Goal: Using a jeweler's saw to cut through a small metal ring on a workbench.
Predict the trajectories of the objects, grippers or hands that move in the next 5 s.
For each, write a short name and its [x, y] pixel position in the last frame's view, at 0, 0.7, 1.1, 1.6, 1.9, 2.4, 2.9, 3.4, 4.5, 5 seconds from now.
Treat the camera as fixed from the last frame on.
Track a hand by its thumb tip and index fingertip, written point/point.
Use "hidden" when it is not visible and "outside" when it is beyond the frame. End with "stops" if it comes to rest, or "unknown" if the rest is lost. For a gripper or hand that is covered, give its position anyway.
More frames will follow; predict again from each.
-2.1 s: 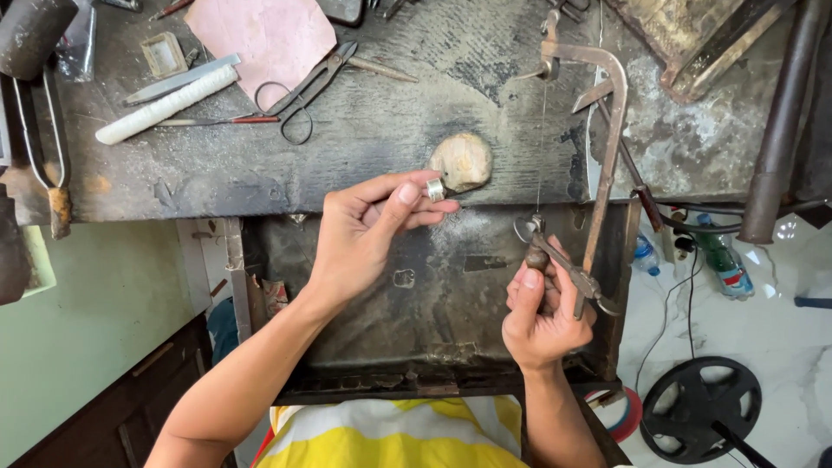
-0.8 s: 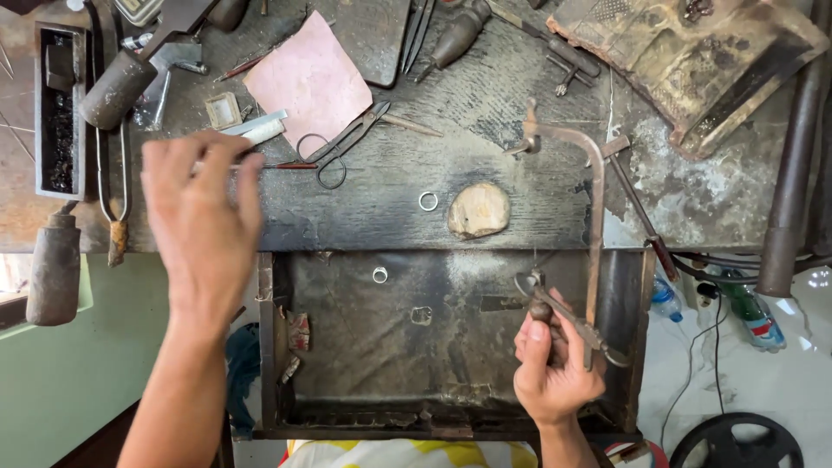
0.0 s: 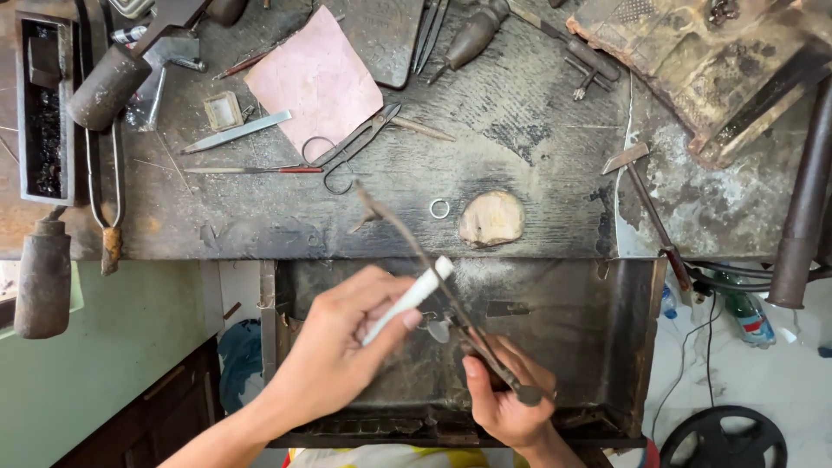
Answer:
jeweler's saw with rusty frame: [439, 283] [471, 281] [602, 257] [594, 248] [586, 241] [553, 237] [500, 236] [503, 224] [520, 231] [503, 231]
small silver ring: [439, 208] [439, 208] [460, 209] [486, 211] [488, 215] [495, 218] stops
white wax candle stick: [406, 303] [267, 193] [224, 180] stops
left hand: [416, 317]/[428, 297] [272, 202]/[260, 173] [449, 218]/[454, 194] [493, 225]/[486, 197] [496, 222]/[498, 205] [503, 224]/[496, 211] [496, 225]/[499, 214] [497, 220]/[495, 212] [494, 228]/[491, 218] [495, 228]/[494, 220]
right hand: [470, 361]/[477, 333] [492, 363]/[499, 336] [538, 354]/[545, 332] [537, 345]/[545, 322] [532, 338]/[543, 310] [516, 332]/[539, 293] [509, 322]/[524, 297] [514, 310]/[523, 284] [525, 322]/[531, 303] [517, 319]/[522, 297]

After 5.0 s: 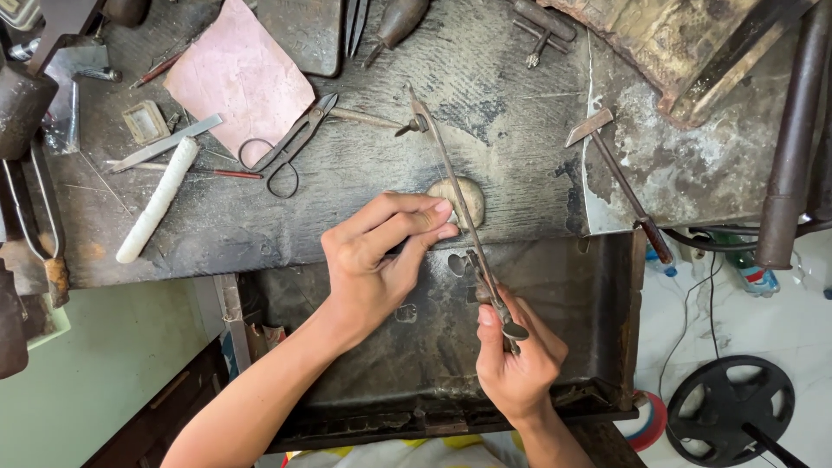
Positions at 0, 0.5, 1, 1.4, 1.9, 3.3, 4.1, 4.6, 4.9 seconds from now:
jeweler's saw with rusty frame: [467, 221] [477, 252] [480, 265] [480, 260] [472, 226] [478, 255] [470, 225] stops
right hand: [487, 313]/[492, 288] [491, 337]/[494, 314] [496, 355]/[500, 333] [495, 352]/[496, 326] [486, 317]/[487, 298] [498, 353]/[497, 332] [487, 320]/[490, 295] [489, 321]/[488, 304] [489, 321]/[491, 297]

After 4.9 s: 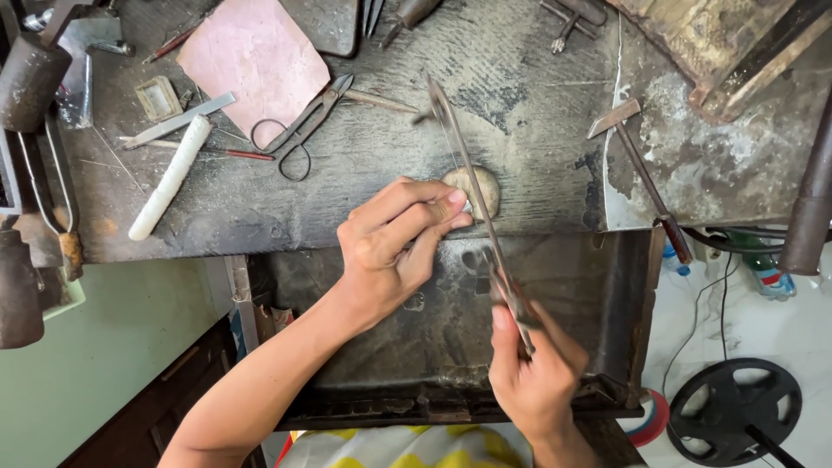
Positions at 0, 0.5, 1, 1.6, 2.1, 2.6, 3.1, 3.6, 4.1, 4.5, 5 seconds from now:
jeweler's saw with rusty frame: [485, 216] [495, 240] [498, 249] [497, 247] [510, 253] [488, 225] [494, 233] [499, 257] [483, 216] [485, 222] [494, 238]
right hand: [499, 312]/[502, 289] [505, 334]/[505, 312] [509, 344]/[506, 328] [502, 341]/[501, 319] [515, 350]/[517, 320] [503, 321]/[503, 300] [508, 326]/[509, 299] [517, 343]/[522, 313] [502, 311]/[503, 285] [502, 318]/[504, 293] [510, 333]/[508, 315]

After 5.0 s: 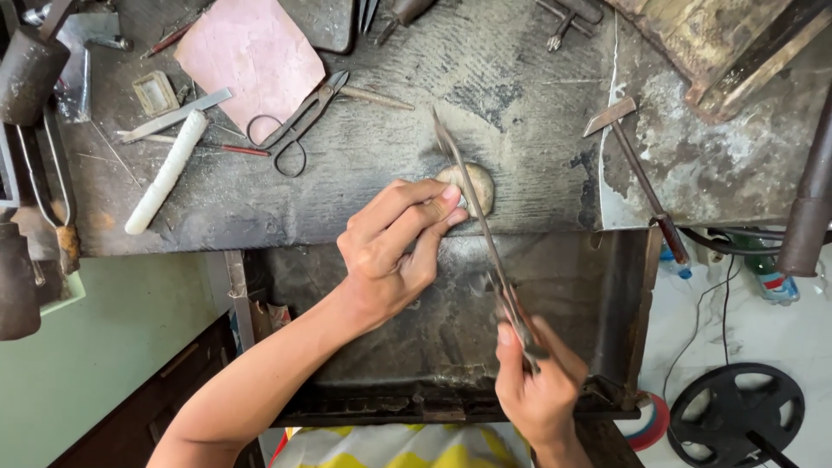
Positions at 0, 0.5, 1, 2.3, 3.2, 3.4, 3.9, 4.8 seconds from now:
jeweler's saw with rusty frame: [489, 237] [486, 230] [481, 222] [485, 224] [492, 232] [499, 246] [494, 217] [551, 249]
small silver ring: [462, 203] [459, 201] [462, 203] [462, 201] [462, 201] [463, 202] [462, 202] [421, 186]
left hand: [460, 203]/[456, 202] [458, 205]/[455, 203] [455, 205]/[454, 207] [458, 205]/[452, 212] [456, 205]/[455, 211] [458, 208]/[453, 209] [457, 210]/[454, 209] [399, 197]/[397, 170]
right hand: [503, 332]/[502, 314] [502, 326]/[509, 295] [498, 317]/[504, 288] [500, 320]/[498, 297] [502, 325]/[501, 297] [509, 338]/[506, 315] [499, 311]/[499, 278] [522, 345]/[531, 311]

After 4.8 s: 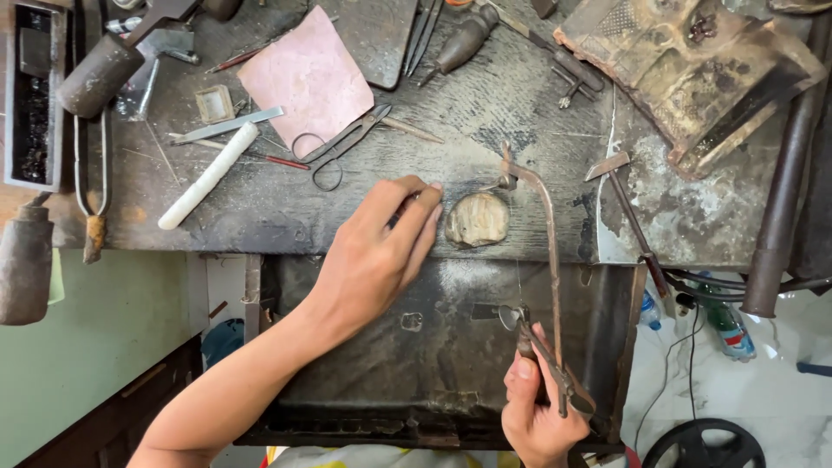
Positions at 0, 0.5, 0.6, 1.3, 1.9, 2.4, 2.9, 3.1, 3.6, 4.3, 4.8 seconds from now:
jeweler's saw with rusty frame: [555, 276] [567, 261] [564, 259] [444, 286] [431, 292] [499, 269] [577, 249] [561, 242] [507, 248] [491, 235] [492, 229]
small silver ring: [448, 208] [428, 198] [428, 198] [428, 198] [428, 198] [428, 198] [468, 209] [483, 213] stops
white wax candle stick: [209, 177] [226, 162] [221, 165] [425, 296] [416, 294] [306, 180] [270, 132] stops
left hand: [435, 212]/[435, 189] [266, 186]/[244, 152] [236, 188]/[224, 165] [406, 293]/[428, 259] [402, 288]/[424, 280] [306, 187]/[304, 170] [469, 218]/[470, 200] [478, 222]/[484, 211] [481, 222]/[480, 224] [483, 227]/[478, 216] [479, 215]/[480, 213]
right hand: [527, 363]/[535, 333] [534, 350]/[532, 327] [531, 350]/[529, 329] [474, 363]/[477, 339] [465, 359]/[470, 333] [493, 353]/[500, 325] [518, 344]/[546, 304] [511, 341]/[535, 303] [507, 330]/[509, 306] [503, 324]/[509, 294] [503, 317]/[505, 291]

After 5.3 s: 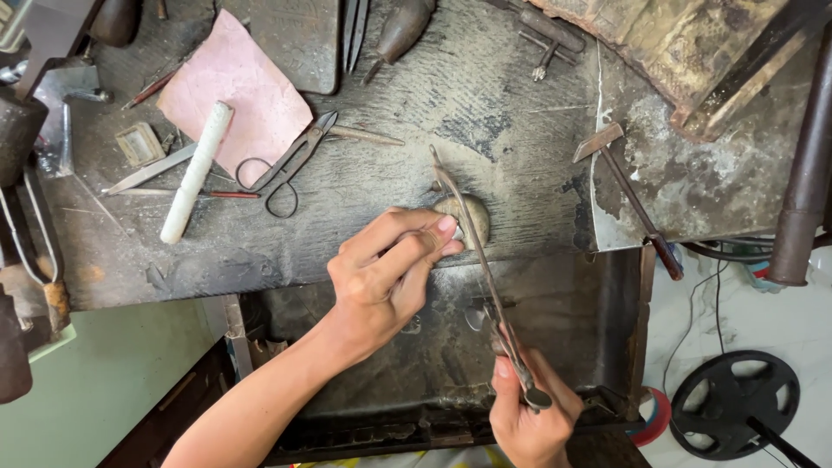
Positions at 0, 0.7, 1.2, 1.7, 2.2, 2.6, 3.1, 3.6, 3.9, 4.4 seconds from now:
jeweler's saw with rusty frame: [486, 273] [479, 258] [481, 256] [475, 247] [486, 267] [479, 251] [479, 257] [485, 254] [478, 253] [488, 273]
right hand: [504, 362]/[503, 334] [502, 356]/[504, 323] [502, 353]/[502, 325] [501, 342]/[503, 308] [512, 360]/[512, 329] [504, 345]/[506, 313] [501, 350]/[502, 319] [509, 356]/[510, 331] [500, 345]/[505, 315] [514, 369]/[513, 348]

